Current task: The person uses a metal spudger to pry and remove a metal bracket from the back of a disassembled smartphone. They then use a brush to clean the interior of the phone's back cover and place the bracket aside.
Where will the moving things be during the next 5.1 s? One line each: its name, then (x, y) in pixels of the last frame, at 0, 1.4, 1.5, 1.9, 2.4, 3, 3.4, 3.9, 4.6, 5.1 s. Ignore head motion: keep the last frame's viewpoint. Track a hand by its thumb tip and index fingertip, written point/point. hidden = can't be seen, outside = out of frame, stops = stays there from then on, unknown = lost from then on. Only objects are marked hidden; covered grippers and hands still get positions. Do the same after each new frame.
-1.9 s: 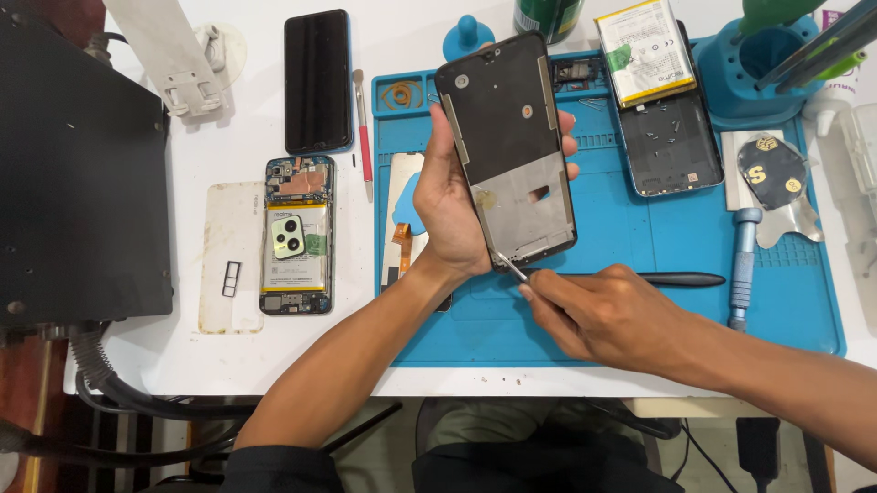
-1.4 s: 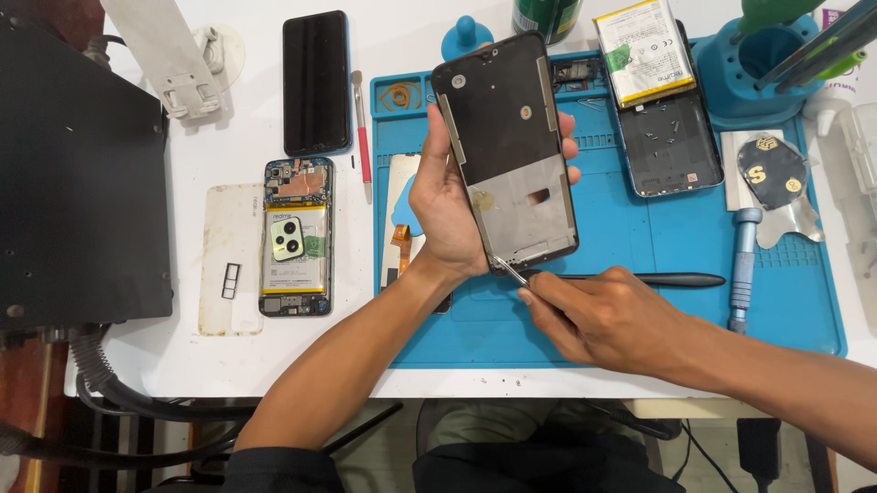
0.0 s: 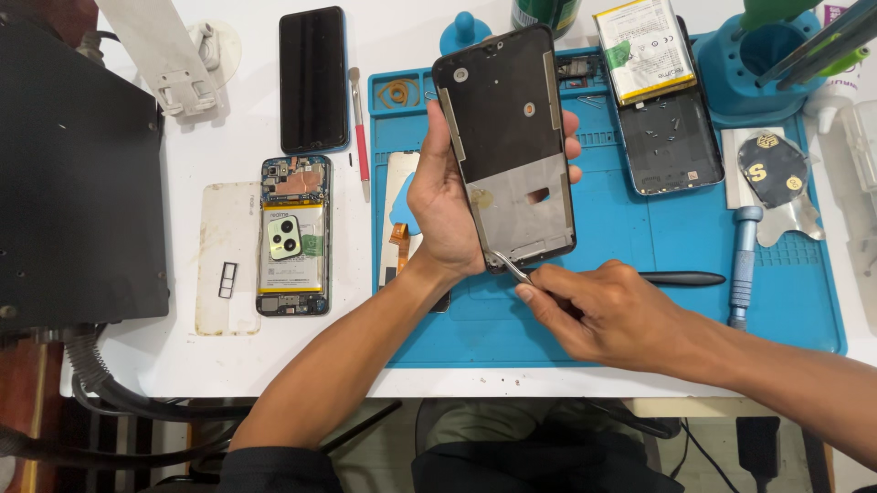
black and silver phone frame: (504, 148) (550, 181) (551, 183) (571, 200) (589, 214) (573, 223) (589, 206) (589, 211) (574, 223) (580, 212)
curved metal tweezers (pry tool): (525, 278) (537, 260) (540, 258) (556, 243) (577, 233) (597, 205) (587, 214) (583, 225) (599, 205) (566, 230)
left hand: (428, 110)/(539, 102) (481, 147)/(586, 148) (483, 149)/(587, 148) (506, 160)/(602, 159) (524, 178)/(607, 155) (530, 178)/(600, 163) (530, 180)/(598, 202) (519, 181)/(582, 179) (536, 180)/(602, 172) (523, 166)/(608, 178)
right hand: (526, 304)/(540, 310) (536, 288)/(560, 293) (539, 280)/(565, 288) (552, 266)/(576, 274) (571, 253)/(584, 252) (587, 221)/(602, 232) (581, 233)/(599, 242) (579, 242)/(596, 249) (587, 223)/(600, 240) (561, 250)/(578, 259)

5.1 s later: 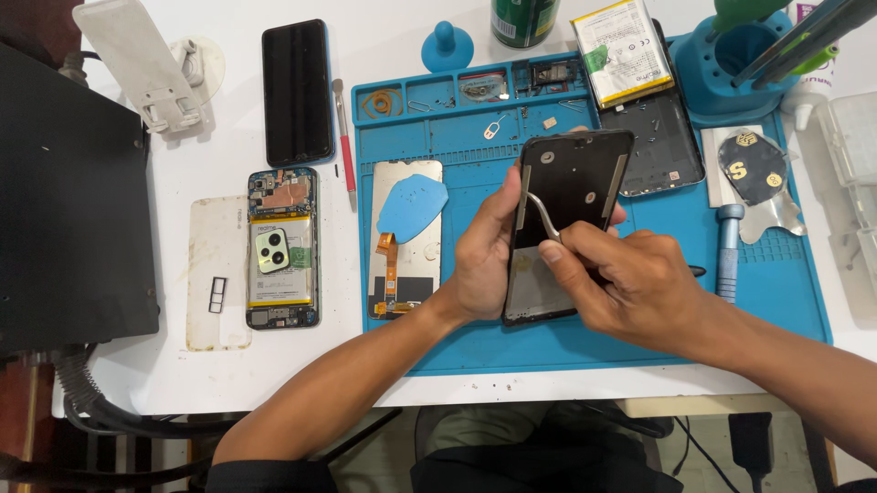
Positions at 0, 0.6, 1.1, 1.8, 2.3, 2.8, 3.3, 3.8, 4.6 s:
black and silver phone frame: (566, 216) (519, 182) (520, 176) (535, 180) (526, 175) (512, 165) (455, 142) (441, 139) (415, 142)
curved metal tweezers (pry tool): (554, 234) (514, 287) (513, 302) (539, 294) (539, 289) (513, 296) (512, 283) (520, 267) (548, 239)
left hand: (508, 174)/(592, 182) (451, 134)/(548, 140) (460, 123)/(556, 121) (479, 121)/(582, 128) (467, 120)/(569, 122) (446, 113)/(548, 114) (368, 115)/(485, 95) (354, 137)/(467, 89) (325, 144)/(430, 101)
right hand: (550, 254)/(566, 263) (518, 316)/(529, 315) (521, 327)/(530, 326) (551, 321)/(567, 311) (555, 316)/(560, 312) (526, 322)/(540, 313) (522, 310)/(535, 306) (527, 295)/(540, 293) (546, 260)/(563, 267)

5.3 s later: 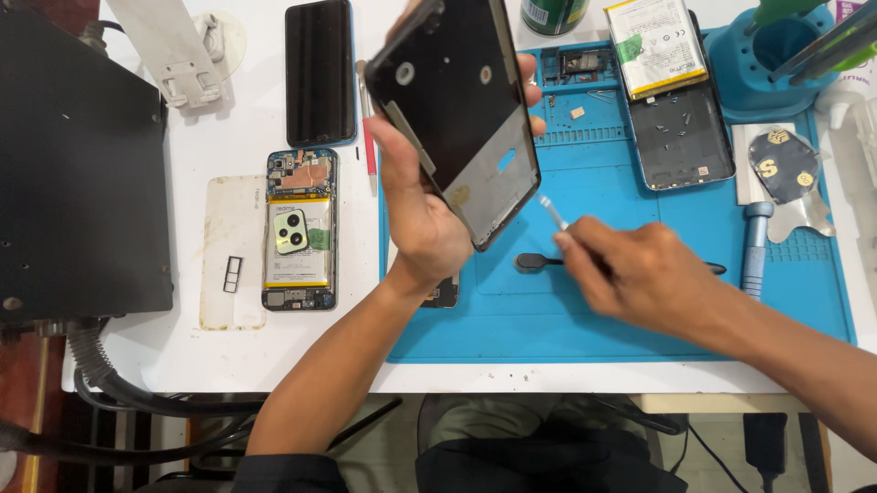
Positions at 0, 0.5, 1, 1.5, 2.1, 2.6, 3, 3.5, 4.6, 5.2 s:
black and silver phone frame: (462, 120) (451, 121) (452, 120) (456, 122) (452, 122) (466, 123) (480, 128) (484, 132) (490, 132) (518, 146)
curved metal tweezers (pry tool): (563, 225) (564, 234) (564, 230) (566, 229) (569, 227) (561, 231) (554, 234) (538, 248) (538, 257) (607, 184)
left hand: (379, 132)/(492, 77) (362, 132)/(470, 79) (360, 137)/(473, 81) (366, 140)/(466, 79) (366, 143)/(468, 82) (382, 140)/(469, 77) (411, 154)/(448, 68) (423, 162)/(451, 68) (434, 170)/(461, 61) (447, 119)/(551, 101)
right hand: (564, 250)/(582, 256) (563, 255)/(586, 264) (563, 250)/(585, 262) (564, 250)/(583, 258) (567, 248)/(584, 255) (559, 254)/(578, 259) (552, 259)/(573, 264) (542, 275)/(560, 278) (542, 287)/(555, 284) (600, 198)/(609, 197)

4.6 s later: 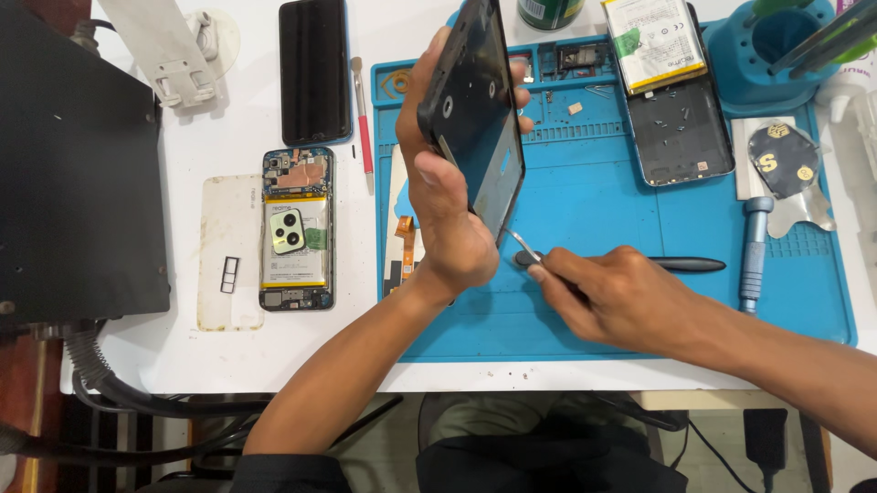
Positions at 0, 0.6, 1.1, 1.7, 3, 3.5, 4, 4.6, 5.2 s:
black and silver phone frame: (481, 131) (511, 145) (534, 159) (417, 107) (415, 110) (419, 111) (421, 108) (426, 111) (419, 107)
curved metal tweezers (pry tool): (534, 256) (602, 181) (639, 146) (565, 237) (535, 331) (558, 342) (567, 350) (526, 316) (508, 297)
black cleaning brush: (655, 263) (655, 263) (655, 263) (593, 262) (495, 305) (516, 306) (530, 310) (501, 284) (480, 266)
left hand: (424, 171)/(450, 59) (437, 118)/(544, 98) (461, 124)/(560, 110) (317, 91)/(426, 41) (322, 76)/(433, 46) (330, 78)/(441, 52) (337, 70)/(444, 48) (342, 70)/(441, 42) (334, 67)/(443, 50)
right hand: (539, 286)/(552, 282) (596, 195)/(605, 194) (623, 166)/(625, 171) (562, 278)/(565, 241) (546, 339)/(505, 320) (567, 339)/(544, 322) (584, 343)/(549, 323) (547, 305)/(519, 291) (525, 292)/(500, 272)

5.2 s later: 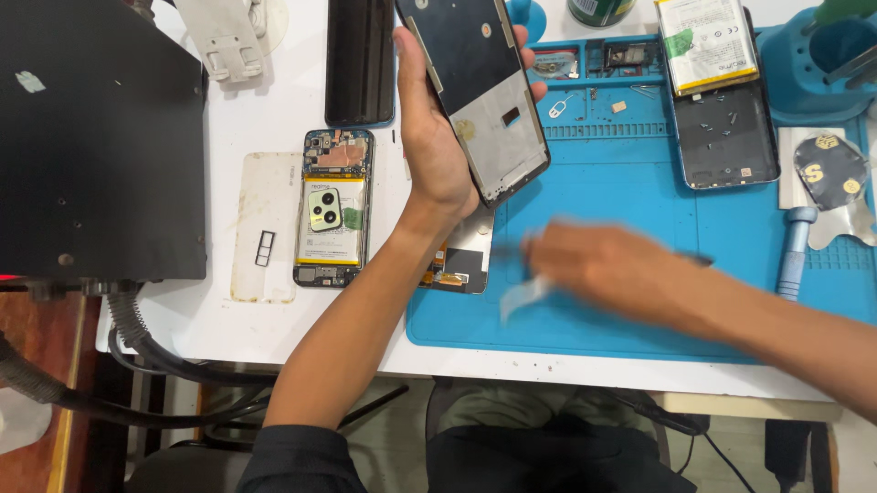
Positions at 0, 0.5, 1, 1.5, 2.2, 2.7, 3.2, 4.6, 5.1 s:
black and silver phone frame: (473, 90) (471, 89) (414, 70) (434, 74) (444, 69) (450, 69) (515, 100) (610, 197) (607, 202)
curved metal tweezers (pry tool): (537, 289) (514, 373) (544, 244) (582, 170) (567, 247) (626, 171) (661, 140) (642, 143) (657, 145)
black cleaning brush: (518, 253) (490, 330) (520, 227) (572, 150) (541, 228) (617, 154) (682, 191) hidden (712, 198)
left hand: (395, 44)/(502, 35) (390, 42)/(501, 33) (313, 41)/outside (338, 30)/outside (348, 28)/outside (350, 23)/outside (433, 47)/(554, 27) (567, 143)/(616, 127) (568, 158)/(591, 130)
right hand: (555, 286)/(531, 264) (537, 360)/(516, 346) (568, 251)/(537, 237) (608, 187)/(593, 180) (601, 256)/(539, 232) (651, 178)/(641, 165) (629, 159)/(675, 162) (635, 156)/(660, 158) (646, 163)/(672, 169)

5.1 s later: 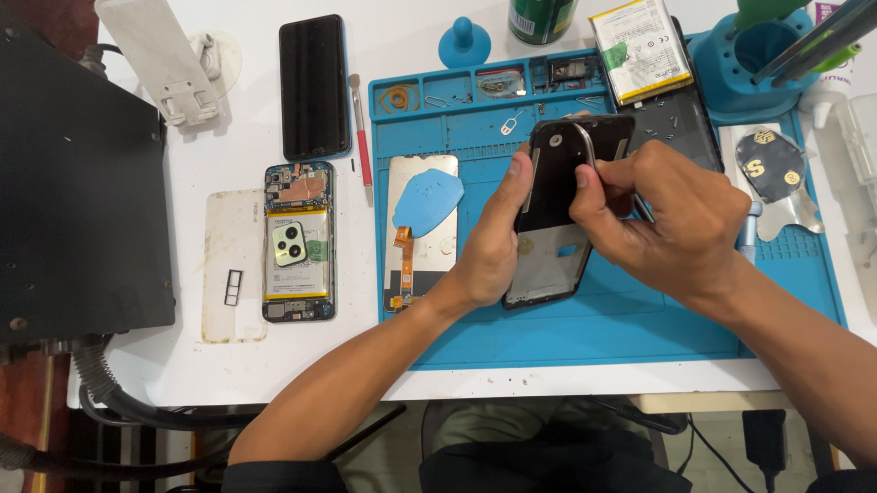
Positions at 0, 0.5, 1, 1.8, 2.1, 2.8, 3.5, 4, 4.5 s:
black and silver phone frame: (559, 214) (560, 216) (561, 217) (563, 216) (561, 216) (555, 216) (548, 222) (495, 163) (547, 202)
curved metal tweezers (pry tool): (591, 159) (597, 162) (593, 162) (607, 150) (597, 164) (573, 175) (558, 185) (501, 272) (567, 185)
left hand: (514, 176)/(539, 147) (511, 166)/(565, 148) (512, 170)/(566, 145) (512, 170)/(562, 138) (508, 168)/(566, 136) (516, 168)/(572, 152) (519, 166)/(567, 146) (425, 123)/(520, 115) (500, 155)/(558, 129)
right hand: (583, 177)/(607, 180) (583, 168)/(610, 181) (581, 169)/(607, 180) (595, 155)/(617, 171) (583, 168)/(610, 185) (565, 187)/(588, 187) (552, 198)/(568, 193) (503, 301)/(519, 287) (562, 202)/(583, 198)

